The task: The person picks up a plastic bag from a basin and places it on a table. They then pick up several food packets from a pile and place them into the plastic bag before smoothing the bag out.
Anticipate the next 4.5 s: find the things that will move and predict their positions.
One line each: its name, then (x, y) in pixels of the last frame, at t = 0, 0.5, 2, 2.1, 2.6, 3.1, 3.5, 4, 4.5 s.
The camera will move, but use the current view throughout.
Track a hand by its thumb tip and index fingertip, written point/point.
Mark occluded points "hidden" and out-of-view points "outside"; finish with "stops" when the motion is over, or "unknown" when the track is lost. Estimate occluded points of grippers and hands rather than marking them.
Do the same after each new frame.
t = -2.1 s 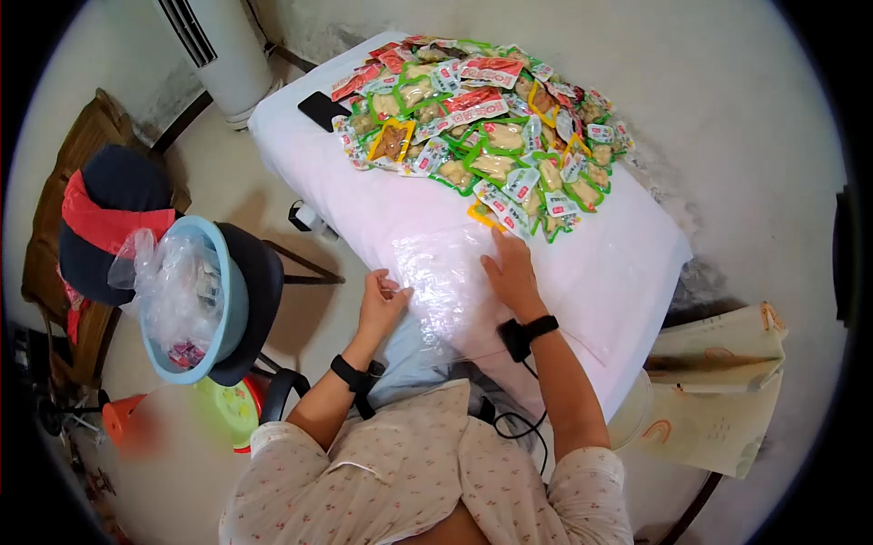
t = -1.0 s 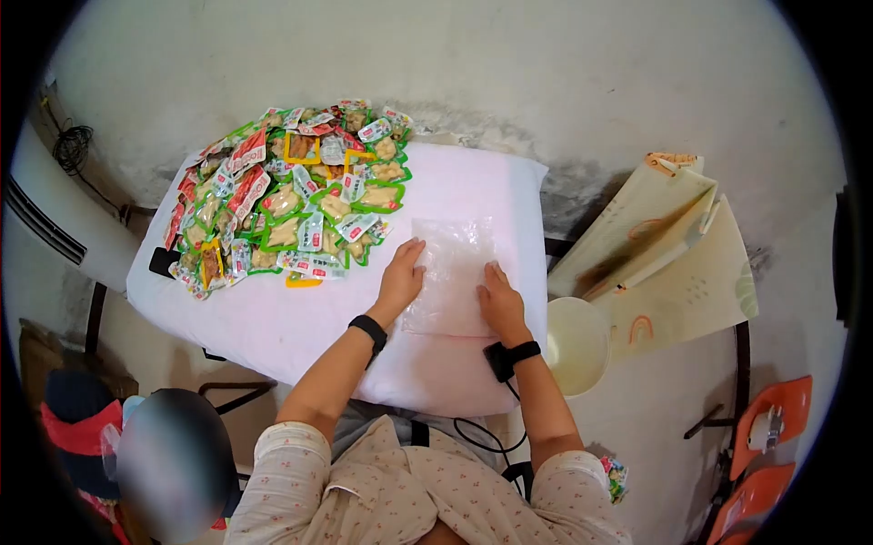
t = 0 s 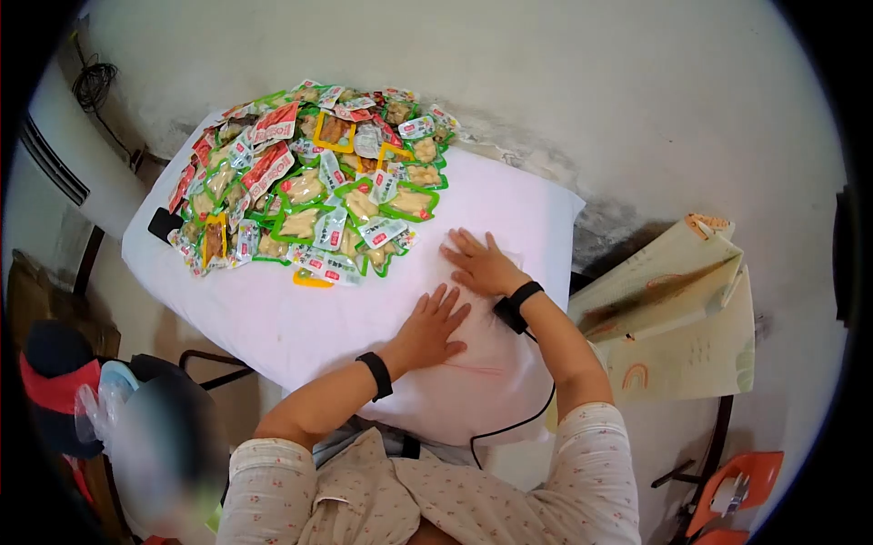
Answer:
clear zip bag with red seal: (480, 308) (477, 307) (488, 245) (485, 241) (485, 243) (475, 251) stops
clear zip bag with red seal: hidden hidden hidden hidden hidden (84, 439) (90, 420) (87, 362) (371, 315)
left hand: (463, 344)/(466, 303) (463, 342)/(466, 303) (465, 299)/(475, 267) (465, 301)/(473, 266) (425, 350)/(429, 309) (96, 427)/(93, 422) (104, 415)/(102, 416) (96, 379)/(85, 367) (335, 319)/(340, 312)
right hand: (454, 276)/(442, 250) (503, 295)/(511, 260) (487, 273)/(493, 239) (487, 272)/(497, 237) (507, 258)/(518, 234) (375, 341)/(374, 337) (385, 326)/(382, 324) (351, 334)/(347, 319) (447, 300)/(447, 302)

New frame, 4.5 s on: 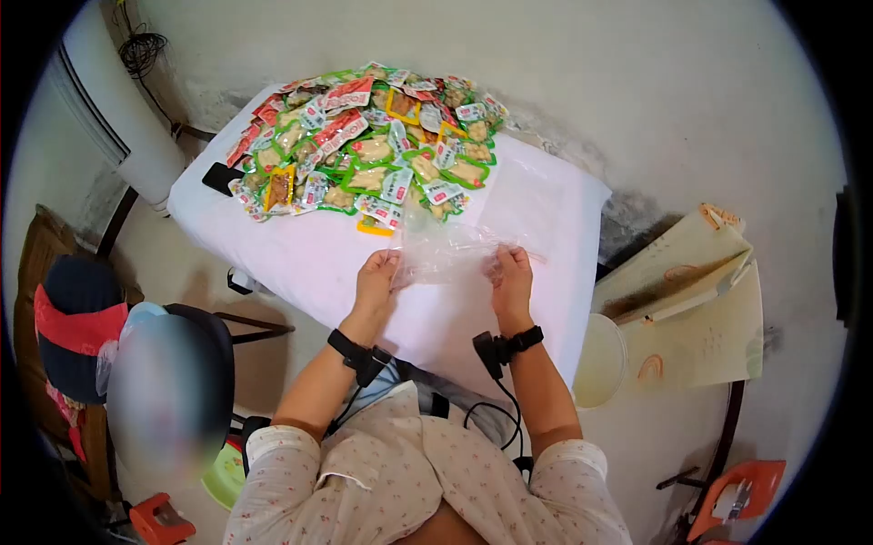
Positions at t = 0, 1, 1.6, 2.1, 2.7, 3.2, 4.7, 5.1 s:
clear zip bag with red seal: (442, 245) (435, 303) (433, 284) (441, 296) (458, 294) (453, 303) (460, 292) (459, 290)
left hand: (400, 257)/(405, 252) (428, 244)/(429, 243) (381, 254)/(389, 250) (396, 273)/(391, 265) (401, 277)/(398, 272) (411, 247)/(405, 252) (450, 306)/(456, 269) (469, 302)/(475, 268)
right hand: (502, 245)/(501, 247) (476, 264)/(478, 254) (474, 276)/(473, 280) (491, 308)/(503, 303) (508, 299)/(521, 284) (503, 314)/(513, 283) (514, 286)/(515, 269) (509, 290)/(514, 265)

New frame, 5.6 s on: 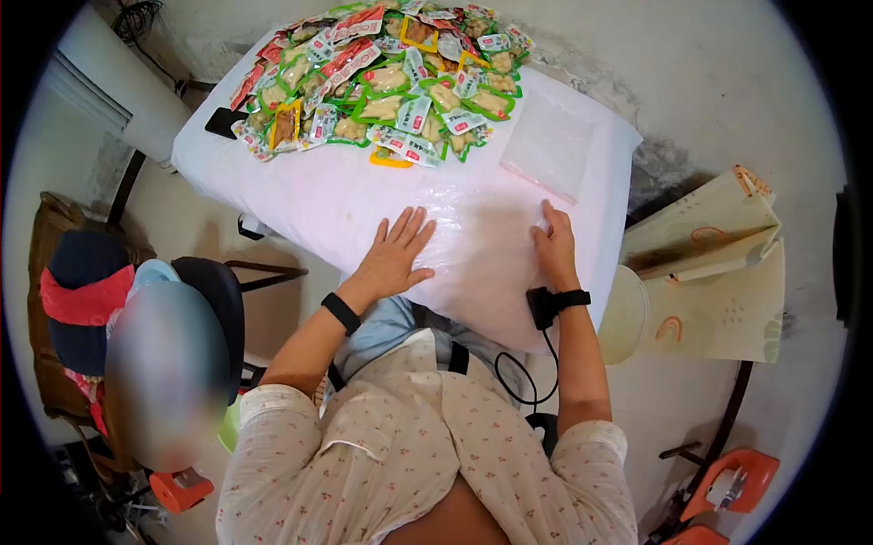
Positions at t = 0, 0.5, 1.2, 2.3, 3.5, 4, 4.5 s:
clear zip bag with red seal: (477, 245) (482, 238) (480, 236) (477, 232) (555, 141) (568, 112) (559, 142)
right hand: (534, 227)/(544, 202) (533, 290)/(533, 279) unknown

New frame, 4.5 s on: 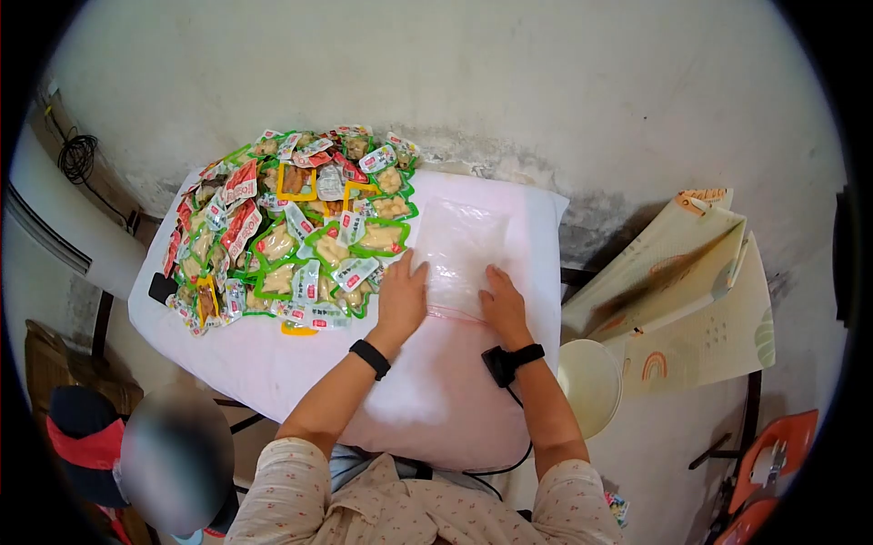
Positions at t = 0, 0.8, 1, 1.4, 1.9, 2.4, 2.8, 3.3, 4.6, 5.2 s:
clear zip bag with red seal: (460, 262) (458, 263) (459, 267) (460, 267) (460, 274) (439, 284) stops
clear zip bag with red seal: hidden hidden hidden hidden (127, 482) (127, 482) (129, 475) (129, 481) (354, 395) (369, 380)
left hand: (420, 286)/(421, 259) (459, 323)/(458, 286) (459, 323)/(458, 285) unknown
right hand: (484, 290)/(491, 265) (434, 254)/(423, 227) (452, 227)/(453, 199) (475, 251)/(479, 217) (461, 326)/(469, 289) (457, 341)/(477, 310) (404, 365)/(407, 332) (426, 362)/(431, 330) (402, 384)/(401, 380) (429, 373)/(425, 374)

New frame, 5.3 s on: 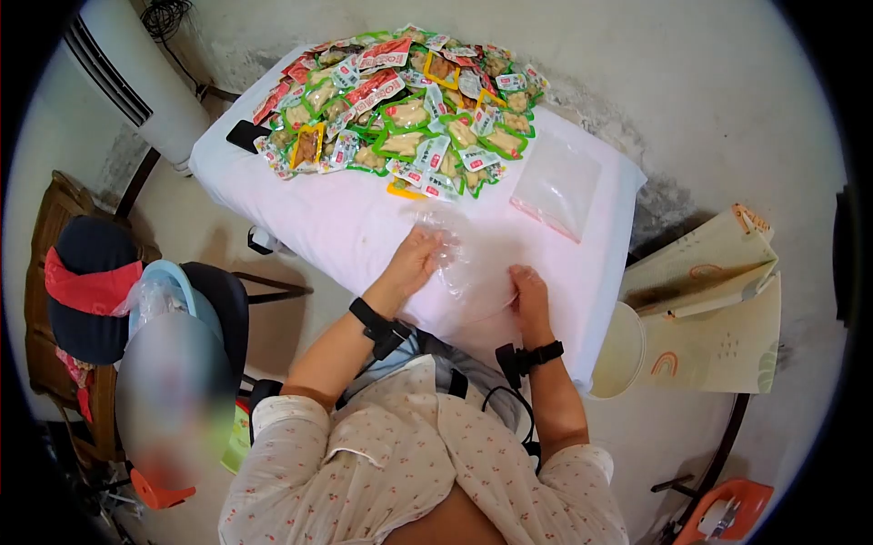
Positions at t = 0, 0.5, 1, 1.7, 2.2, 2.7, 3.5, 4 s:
clear zip bag with red seal: (471, 266) (458, 274) (459, 273) (471, 272) (443, 262) (447, 267) (456, 250) (470, 262)
left hand: (436, 228)/(444, 222) (434, 241)/(435, 236) (435, 233)/(437, 224) (418, 237)/(429, 225) (368, 252)/(375, 238) (423, 212)/(426, 218) (406, 193)/(409, 201) (413, 242)/(406, 228)
right hand: (515, 266)/(509, 270) (488, 231)/(491, 228) (490, 245)/(491, 234) (524, 223)/(524, 209) (508, 265)/(510, 264) (506, 251)/(509, 249) (519, 244)/(519, 253) (514, 274)/(535, 257)

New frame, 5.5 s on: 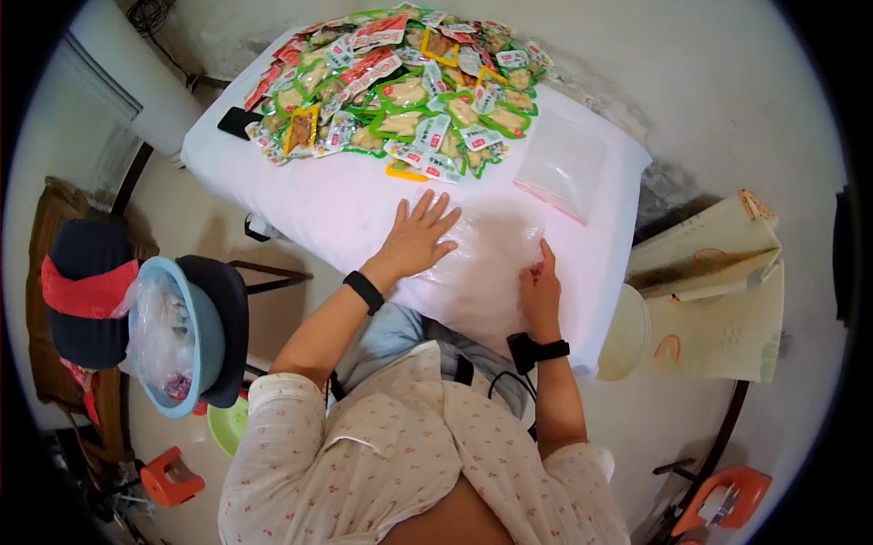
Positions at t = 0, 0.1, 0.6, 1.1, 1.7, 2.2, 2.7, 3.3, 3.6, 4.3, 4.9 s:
left hand: (450, 242)/(454, 209) (452, 242)/(454, 207) (480, 255)/(485, 216) unknown
right hand: (528, 269)/(546, 238) (528, 270)/(545, 238) (528, 262)/(530, 238) (533, 247)/(541, 222) (519, 295)/(523, 275) (530, 316)/(543, 288) (533, 300)/(533, 278) (514, 319)/(513, 310) (522, 311)/(523, 308) (518, 280)/(533, 252) unknown

